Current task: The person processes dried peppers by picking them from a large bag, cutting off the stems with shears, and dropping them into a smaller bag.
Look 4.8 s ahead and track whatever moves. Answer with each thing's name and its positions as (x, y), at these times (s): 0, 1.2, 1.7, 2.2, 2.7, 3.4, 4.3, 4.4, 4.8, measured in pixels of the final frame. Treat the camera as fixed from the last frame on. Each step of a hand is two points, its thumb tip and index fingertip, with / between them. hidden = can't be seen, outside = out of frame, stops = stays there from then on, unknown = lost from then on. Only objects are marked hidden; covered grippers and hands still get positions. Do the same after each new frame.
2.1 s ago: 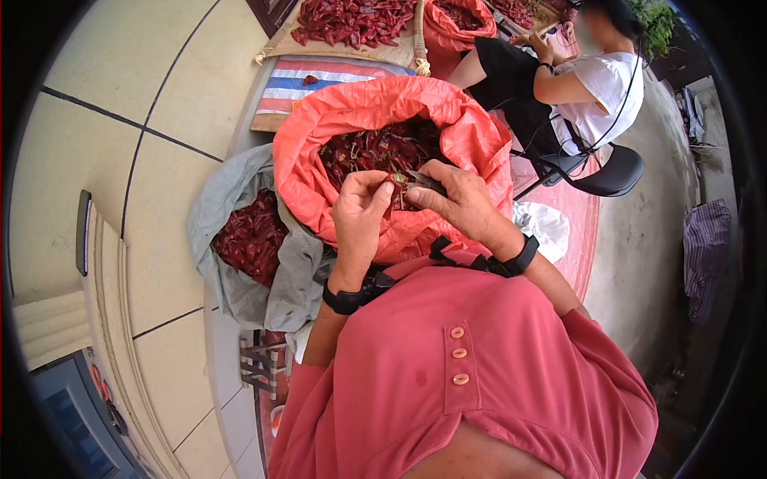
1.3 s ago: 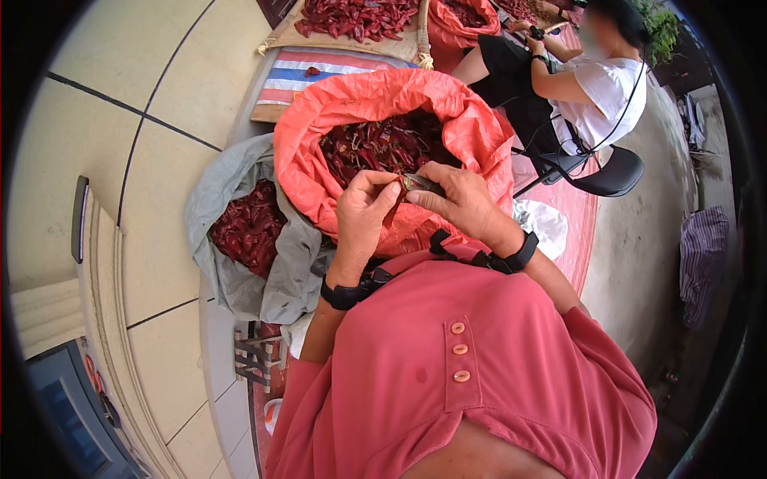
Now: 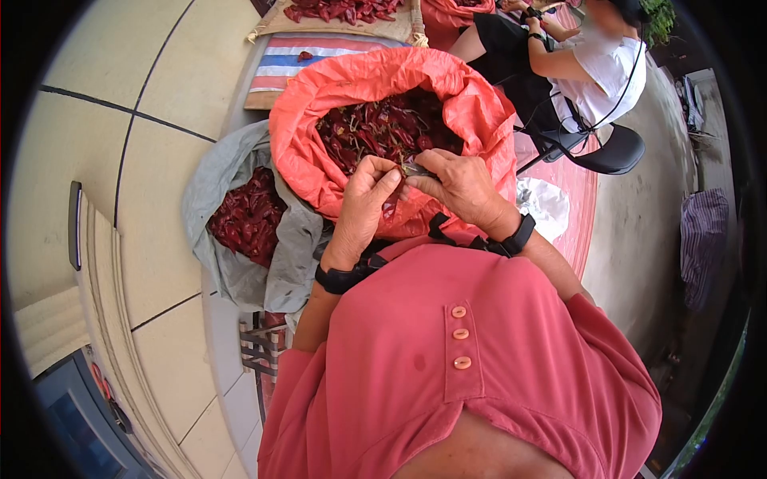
small metal shears: (418, 171) (457, 116) (430, 139) (536, 182) (526, 204) (540, 191) (445, 143) (441, 154) (478, 137)
dried red pepper: (394, 192) (392, 160) (392, 162) hidden hidden hidden hidden hidden hidden
dried red pepper: hidden hidden hidden hidden hidden (419, 152) (424, 145) (424, 152) (438, 148)
left hand: (395, 172)/(396, 170) (389, 157)/(388, 155) (392, 160)/(393, 158) (248, 199)/(245, 193) (399, 173)/(404, 163) (418, 156)/(416, 148) (438, 152)/(439, 130) (438, 152)/(437, 139) (447, 153)/(438, 146)
right hand: (412, 182)/(425, 169) (452, 117)/(447, 129) (407, 142)/(404, 148) (521, 179)/(521, 177) (519, 203)/(521, 198) (523, 187)/(521, 182) (437, 151)/(440, 132) (439, 150)/(440, 137) (455, 134)/(457, 140)

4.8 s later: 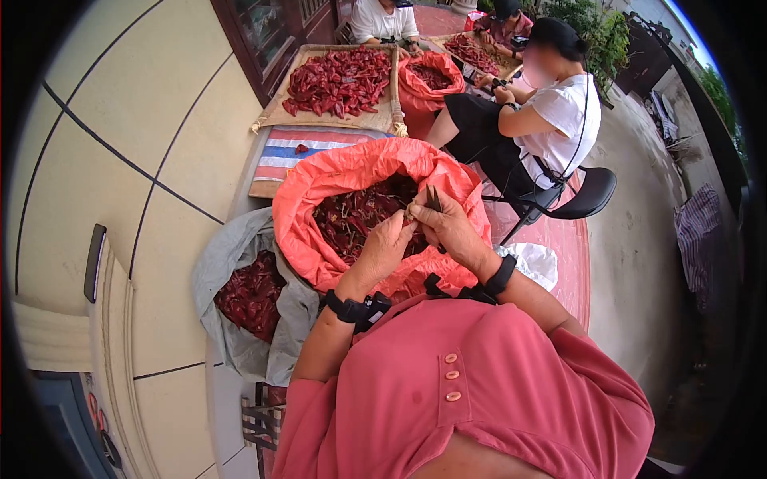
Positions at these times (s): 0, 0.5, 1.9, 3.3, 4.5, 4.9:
small metal shears: (434, 205) (447, 212) (511, 263) (436, 225) (391, 215) (400, 215)
dried red pepper: (407, 220) (418, 233) hidden hidden hidden hidden
dried red pepper: hidden hidden hidden (331, 241) (354, 233) (362, 241)
left hand: (414, 223)/(409, 219) (422, 235)/(416, 228) (399, 239)/(402, 231) (331, 259)/(331, 251) (358, 250)/(350, 240) (367, 251)/(363, 229)
right hand: (415, 206)/(418, 210) (431, 208)/(430, 216) (501, 265)/(498, 261) (418, 233)/(418, 225) (371, 237)/(371, 220) (378, 235)/(380, 220)

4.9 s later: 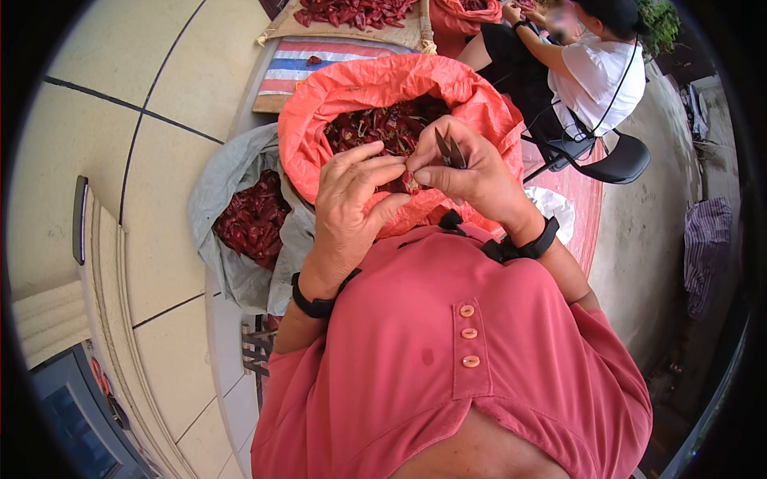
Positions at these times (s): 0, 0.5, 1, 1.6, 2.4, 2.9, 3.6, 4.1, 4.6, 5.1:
small metal shears: (452, 153) (436, 141) (416, 175) (414, 172) (415, 166) (456, 142) (459, 180) (469, 152) (438, 139) (454, 141)
dried red pepper: (398, 180) (382, 169) (382, 172) (381, 169) (386, 163) (357, 164) hidden hidden hidden hidden
dried red pepper: hidden hidden hidden hidden hidden hidden (407, 171) (422, 151) (410, 149) (425, 152)
left hand: (400, 191)/(400, 165) (382, 178)/(378, 159) (383, 179)/(379, 165) (386, 174)/(380, 164) (394, 170)/(393, 164) (357, 169)/(358, 162) (408, 176)/(404, 166) (411, 164)/(408, 156) (422, 167)/(411, 132) (431, 162)/(421, 158)
right hand: (421, 174)/(425, 156) (429, 158)/(429, 142) (409, 196)/(409, 162) (409, 189)/(407, 163) (407, 177)/(406, 161) (455, 127)/(435, 144) (454, 175)/(451, 185) (454, 155)/(451, 153) (420, 145)/(421, 141) (431, 144)/(433, 144)

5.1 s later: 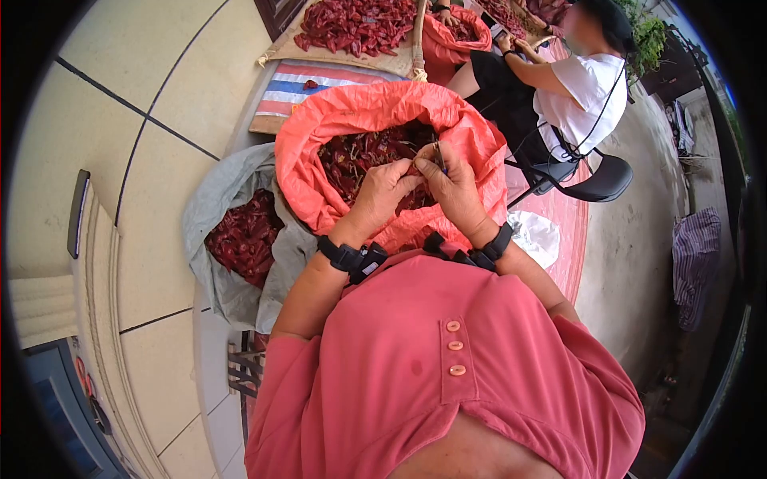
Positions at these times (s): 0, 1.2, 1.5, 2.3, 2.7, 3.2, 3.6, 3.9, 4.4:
small metal shears: (440, 159) (432, 172) (451, 153) (492, 165) (519, 227) (517, 244) (526, 243) (504, 191) (426, 159)
dried red pepper: (413, 170) (414, 168) (421, 168) (369, 195) hidden hidden hidden hidden hidden
dried red pepper: hidden hidden hidden hidden hidden hidden (427, 165) (425, 168) (407, 160)
left hand: (419, 180)/(410, 177) (407, 159)/(421, 170) (419, 162)/(417, 168) (377, 207)/(374, 187) (269, 217)/(262, 205) (427, 192)/(426, 182) (432, 176)/(430, 171) (441, 180)/(418, 173) (421, 164)/(416, 147)
right hand: (419, 162)/(421, 162) (420, 163)/(421, 155) (432, 150)/(432, 152) (478, 156)/(472, 164) (511, 227)/(516, 226) (509, 242)/(509, 245) (518, 241)/(513, 241) (489, 195)/(485, 191) (414, 156)/(415, 149)

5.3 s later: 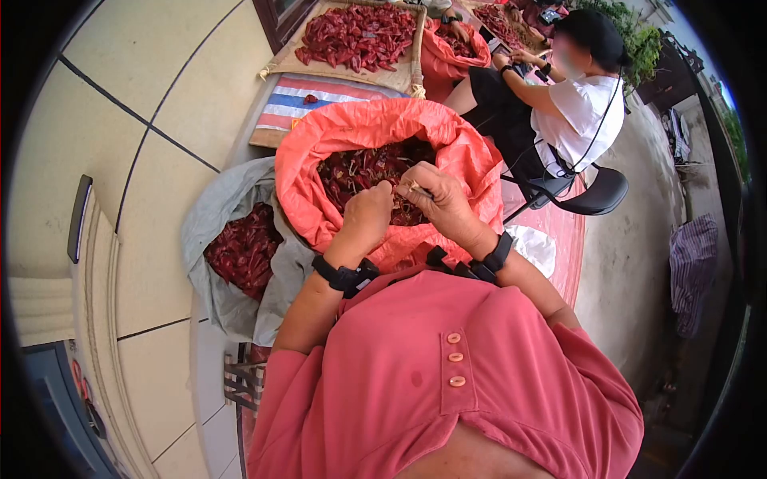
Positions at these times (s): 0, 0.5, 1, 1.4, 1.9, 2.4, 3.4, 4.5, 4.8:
small metal shears: (423, 192) (511, 241) (522, 252) (505, 279) (508, 253) (470, 168) (420, 189) (530, 236) (511, 247)
dried red pepper: hidden hidden hidden hidden hidden (429, 160) (404, 186) hidden hidden
left hand: (392, 197)/(384, 196) (264, 241)/(256, 225) (397, 192)/(403, 177) (400, 177)/(413, 161) (401, 168)/(401, 165) (424, 170)/(426, 152) (423, 190)/(423, 191) (276, 243)/(267, 222) (371, 198)/(368, 188)
right hand: (404, 189)/(409, 186) (504, 237)/(508, 240) (511, 251)/(513, 252) (494, 280)/(496, 276) (499, 250)/(499, 246) (452, 168)/(449, 166) (419, 189)/(416, 175) (519, 235)/(520, 235) (503, 248)/(503, 247)

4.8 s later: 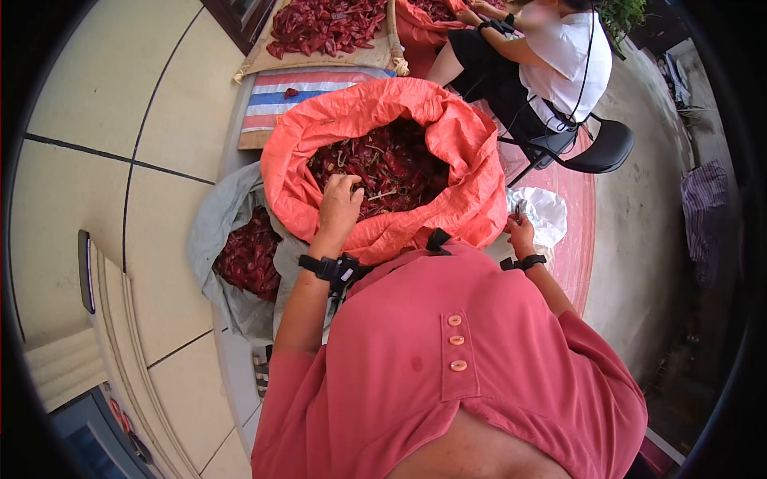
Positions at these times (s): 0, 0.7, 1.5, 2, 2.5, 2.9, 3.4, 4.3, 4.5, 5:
small metal shears: (518, 216) (539, 224) (403, 175) (431, 169) (536, 194) (524, 211) (528, 245) (421, 160) (411, 176) (437, 165)
dried red pepper: hidden (402, 161) (388, 178) (404, 198) (257, 250) hidden hidden hidden hidden hidden
dried red pepper: hidden hidden hidden hidden hidden hidden hidden (390, 180) (383, 185) (405, 193)
left hand: (361, 191)/(357, 180) (410, 172)/(401, 169) (399, 187)/(398, 187) (407, 205)/(407, 192) (261, 251)/(252, 240) (344, 202)/(343, 191) (397, 169)/(397, 153) (393, 188)/(387, 181) (392, 189)/(392, 176) (411, 196)/(404, 205)
right hand: (509, 218)/(509, 217) (524, 225)/(525, 222) (393, 176)/(392, 169) (420, 170)/(412, 172) (528, 197)/(529, 194) (517, 214)/(516, 209) (521, 248)/(521, 241) (402, 176)/(400, 174) (393, 185)/(392, 183) (414, 173)/(411, 180)

